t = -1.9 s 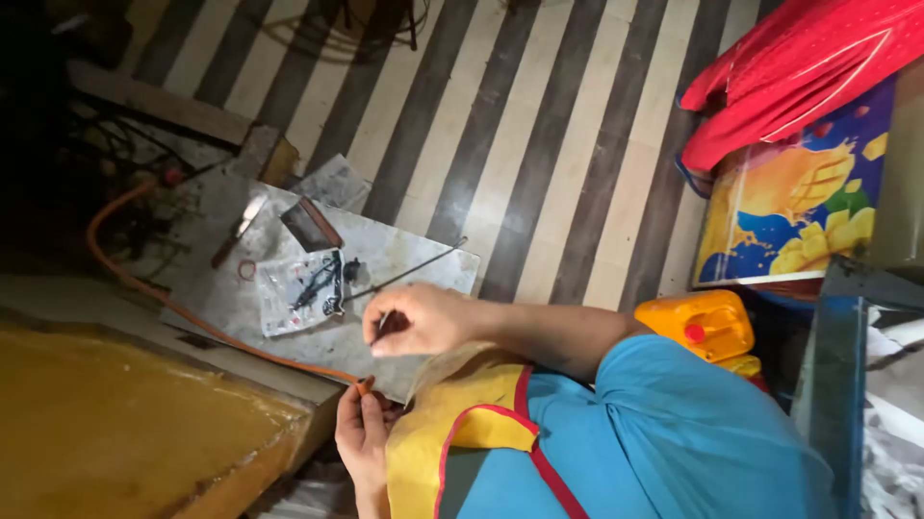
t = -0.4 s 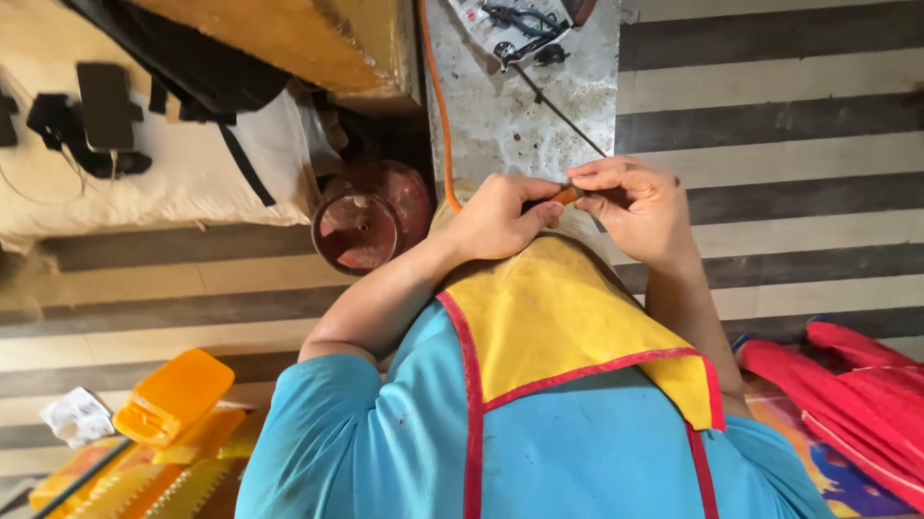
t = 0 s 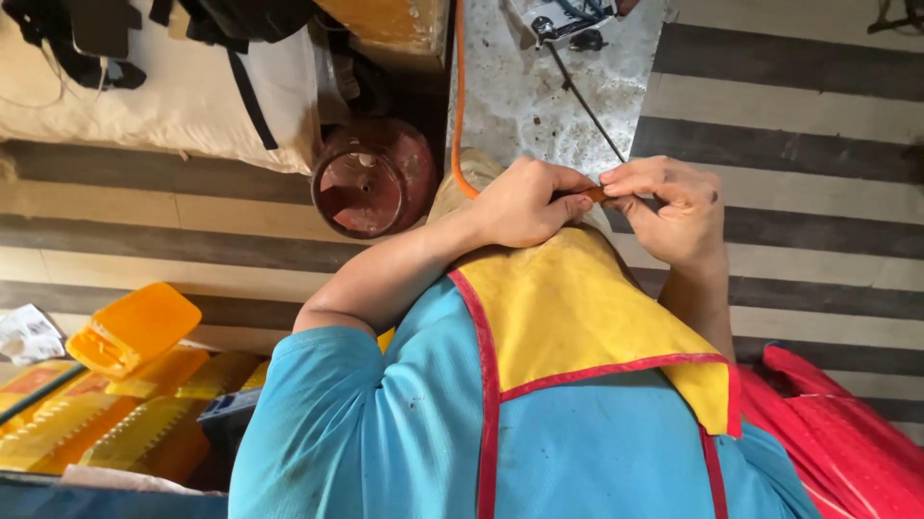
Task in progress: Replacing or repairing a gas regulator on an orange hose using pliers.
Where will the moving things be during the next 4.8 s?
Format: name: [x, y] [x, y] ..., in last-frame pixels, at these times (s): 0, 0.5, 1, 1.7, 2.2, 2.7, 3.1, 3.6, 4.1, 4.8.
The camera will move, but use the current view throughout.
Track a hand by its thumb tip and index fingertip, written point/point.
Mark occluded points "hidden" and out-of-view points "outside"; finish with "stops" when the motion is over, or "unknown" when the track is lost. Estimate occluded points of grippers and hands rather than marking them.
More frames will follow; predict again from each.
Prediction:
orange gas hose: [458, 123] [452, 123] [441, 80] outside stops
blue-handled pliers: [575, 12] [575, 12] [575, 12] [575, 12] outside outside outside [737, 129] [831, 208] [748, 174]
small metal hose clamp: [605, 190] [606, 178] [653, 149] hidden hidden hidden [647, 143] [643, 160] [650, 177] [645, 175]
left hand: [588, 203]/[595, 199] [593, 209]/[587, 188] [514, 172]/[509, 174] [510, 69]/[504, 78] [531, 51]/[523, 66] [543, 138]/[554, 92] [547, 87]/[586, 56] [534, 90]/[578, 66] [516, 139]/[558, 124] [546, 124]/[566, 106]
right hand: [613, 191]/[615, 185] [607, 190]/[619, 167] [660, 146]/[657, 141] [607, 284]/[607, 287] [585, 402]/[589, 400] [631, 159]/[639, 151] [646, 154]/[665, 137] [629, 174]/[663, 171] [651, 168]/[709, 146] [644, 184]/[648, 158]

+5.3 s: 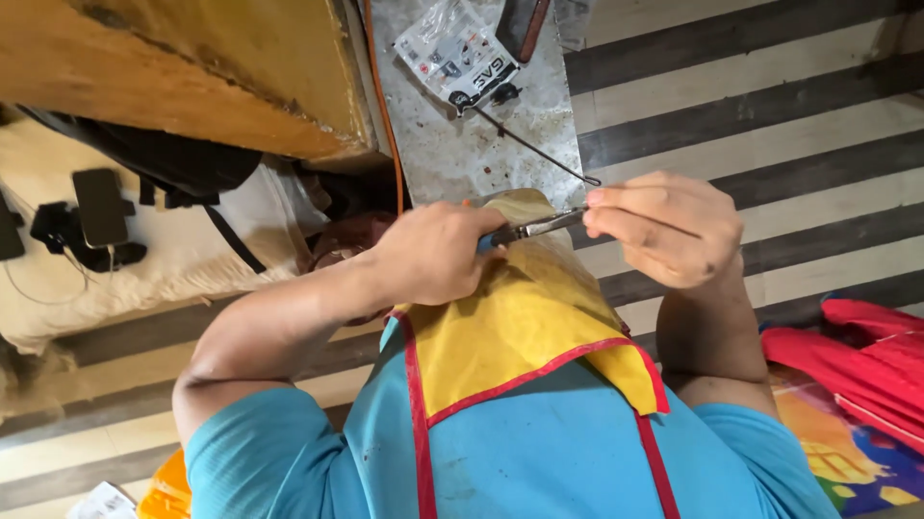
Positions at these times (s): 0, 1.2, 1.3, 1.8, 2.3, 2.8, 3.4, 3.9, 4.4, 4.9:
orange gas hose: [384, 112] [384, 112] [384, 112] [384, 112] [384, 112] [384, 112] [384, 112] [384, 112] [384, 112] outside
blue-handled pliers: [505, 235] [498, 265] [500, 250] [486, 199] [486, 193] [490, 194] [496, 237] [489, 257] [450, 233] [420, 184]
small metal hose clamp: [586, 213] [583, 213] [588, 190] [599, 180] [603, 195] [600, 200] [589, 208] [578, 232] [601, 216] [620, 202]
left hand: [496, 256]/[495, 240] [513, 295]/[510, 307] [510, 279]/[507, 291] [459, 218]/[483, 167] [456, 182]/[471, 146] [463, 189]/[472, 150] [487, 261]/[496, 239] [481, 285]/[491, 292] [447, 261]/[467, 255] [410, 211]/[404, 205]
right hand: [610, 208]/[596, 203] [595, 186]/[593, 191] [587, 191]/[593, 173] [624, 191]/[610, 157] [609, 213]/[611, 186] [605, 217]/[616, 193] [589, 222]/[599, 149] [588, 227]/[597, 181] [608, 206]/[613, 194] [689, 185]/[693, 184]

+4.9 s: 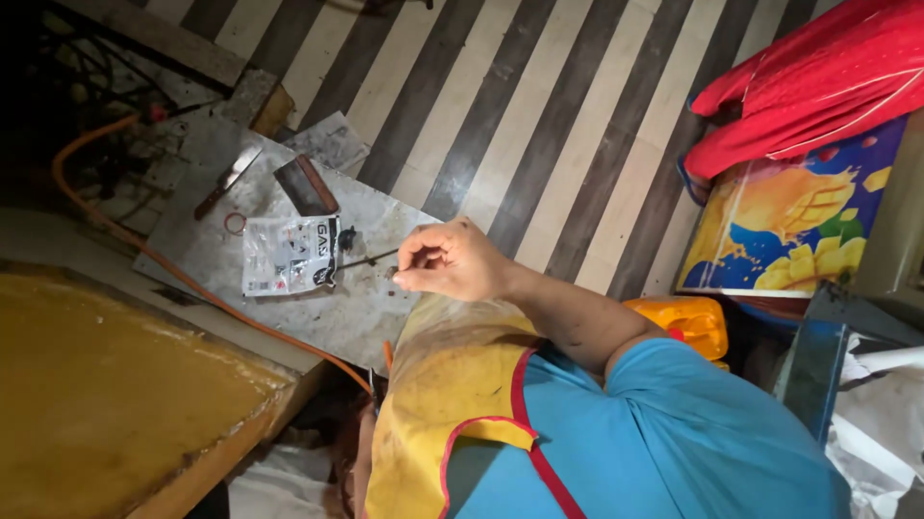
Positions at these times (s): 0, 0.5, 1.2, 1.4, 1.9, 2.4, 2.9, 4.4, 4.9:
orange gas hose: [195, 285] [272, 421] outside outside outside outside outside hidden [344, 366]
blue-handled pliers: [375, 392] [347, 428] [368, 465] [371, 466] [358, 461] [368, 443] [385, 443] hidden [414, 326]
small metal hose clamp: [380, 346] [390, 316] [369, 339] [375, 347] [354, 354] [372, 389] hidden hidden hidden
left hand: [392, 413]/[386, 413] [375, 414]/[367, 424] [406, 451]/[383, 456] [408, 451]/[383, 457] [395, 444]/[373, 454] [399, 431]/[377, 436] [412, 421]/[394, 433] unknown
right hand: [401, 281]/[404, 276] [405, 327]/[386, 311] [377, 334]/[358, 324] [387, 343]/[372, 337] [369, 358]/[362, 346] [374, 375]/[356, 350] [415, 411]/[394, 405] [400, 197]/[402, 201] [409, 226]/[415, 226]

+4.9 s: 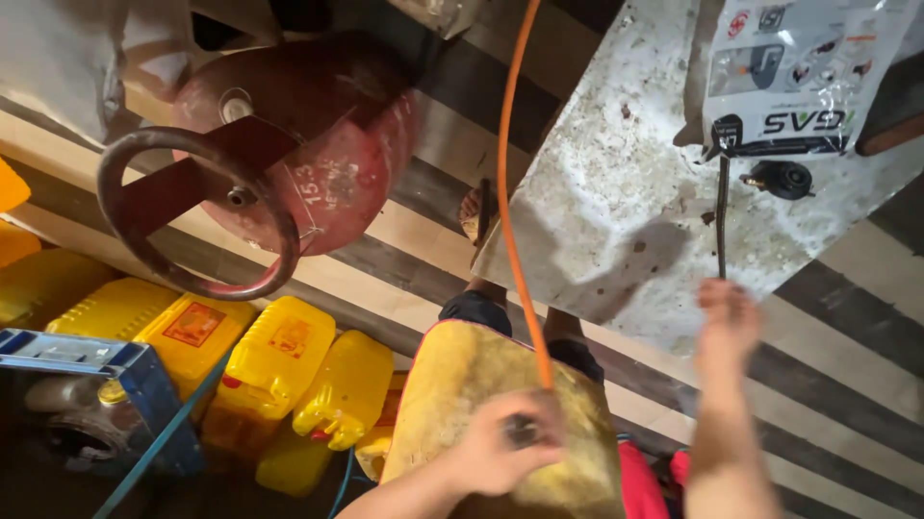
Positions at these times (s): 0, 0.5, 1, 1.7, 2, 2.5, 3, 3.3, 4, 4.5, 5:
orange gas hose: [504, 195] [494, 210] [503, 182] [685, 178] [742, 101] outside outside outside [675, 153] [657, 174] [518, 160]
blue-handled pliers: [520, 430] [581, 464] [572, 443] [538, 243] [573, 219] hidden hidden hidden outside [476, 257] [460, 323]
left hand: [557, 461]/[545, 444] [570, 480]/[589, 465] [571, 448]/[565, 441] [540, 274]/[551, 264] [557, 214]/[581, 202] outside outside outside outside [499, 253]/[515, 236] [483, 313]/[497, 305]
right hand: [721, 283]/[712, 290] [507, 210]/[509, 146] [491, 231]/[501, 179] [738, 121]/[752, 91] [737, 69]/[760, 42] [784, 84]/[817, 32] [724, 112]/[770, 57] [727, 115]/[768, 62] [748, 66]/[789, 16] [680, 81]/[702, 30] [504, 165]/[525, 133]

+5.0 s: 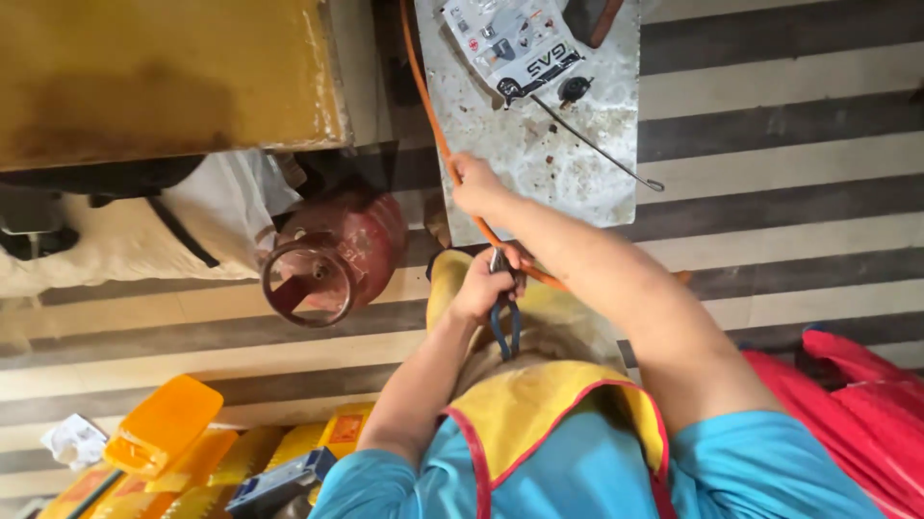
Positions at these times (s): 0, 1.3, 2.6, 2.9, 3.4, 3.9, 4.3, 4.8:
orange gas hose: [455, 173] [500, 257] [486, 257] [487, 260] [461, 253] [467, 254] [486, 255] [481, 256]
blue-handled pliers: [502, 300] [460, 315] [432, 311] [447, 270] [426, 301] [419, 318] [443, 316] [427, 308]
small metal hose clamp: hidden [494, 313] [562, 257] [555, 250] [529, 272] [519, 279] [516, 290] [515, 250]
left hand: [513, 282]/[514, 265] [501, 319]/[499, 305] [456, 316]/[457, 303] [419, 303]/[423, 269] [370, 296]/[363, 275] [363, 307]/[361, 298] [427, 338]/[426, 318] [431, 350]/[433, 324]
right hand: [455, 189]/[454, 165] [549, 288]/[548, 280] [559, 269]/[576, 241] [561, 264]/[567, 233] [538, 279]/[540, 261] [523, 294]/[525, 268] [514, 291]/[517, 279] [528, 249]/[526, 234]

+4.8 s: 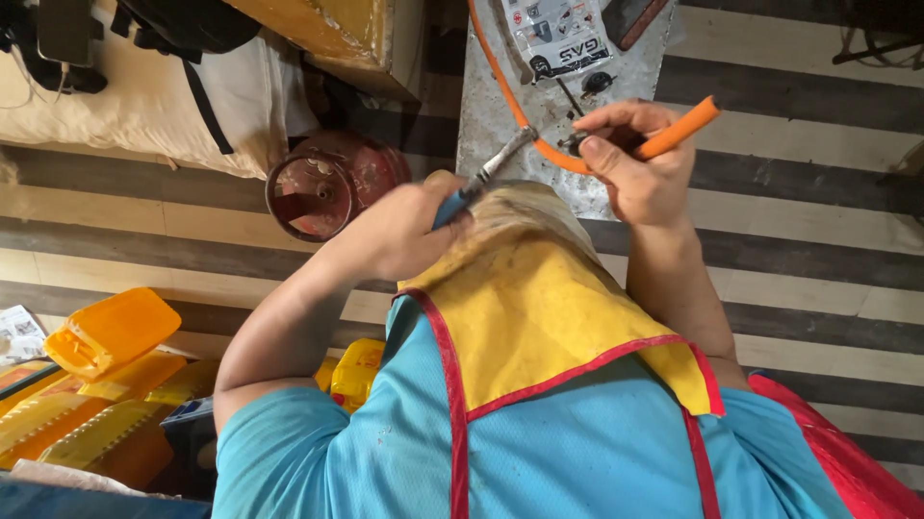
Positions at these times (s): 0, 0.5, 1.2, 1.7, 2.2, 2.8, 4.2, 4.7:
orange gas hose: [540, 144] [529, 139] [528, 137] [523, 137] [548, 141] [530, 148] [522, 79] [503, 71]
blue-handled pliers: [474, 187] [489, 159] [478, 161] [477, 161] [477, 208] [460, 159] [554, 131] [536, 117]
small metal hose clamp: [575, 143] [577, 149] [570, 157] [566, 162] [560, 181] [560, 162] hidden hidden
left hand: [468, 228]/[472, 210] [431, 139]/[438, 104] [416, 143]/[423, 118] [410, 141]/[414, 115] [465, 227]/[455, 216] [493, 225]/[489, 203] [573, 173]/[563, 136] [556, 154]/[546, 132]
right hand: [589, 142]/[589, 128] [594, 144]/[590, 135] [575, 165]/[579, 150] [568, 172]/[578, 155] [566, 179]/[604, 142] [575, 173]/[603, 149] [525, 178]/[556, 104] [529, 163]/[528, 149]

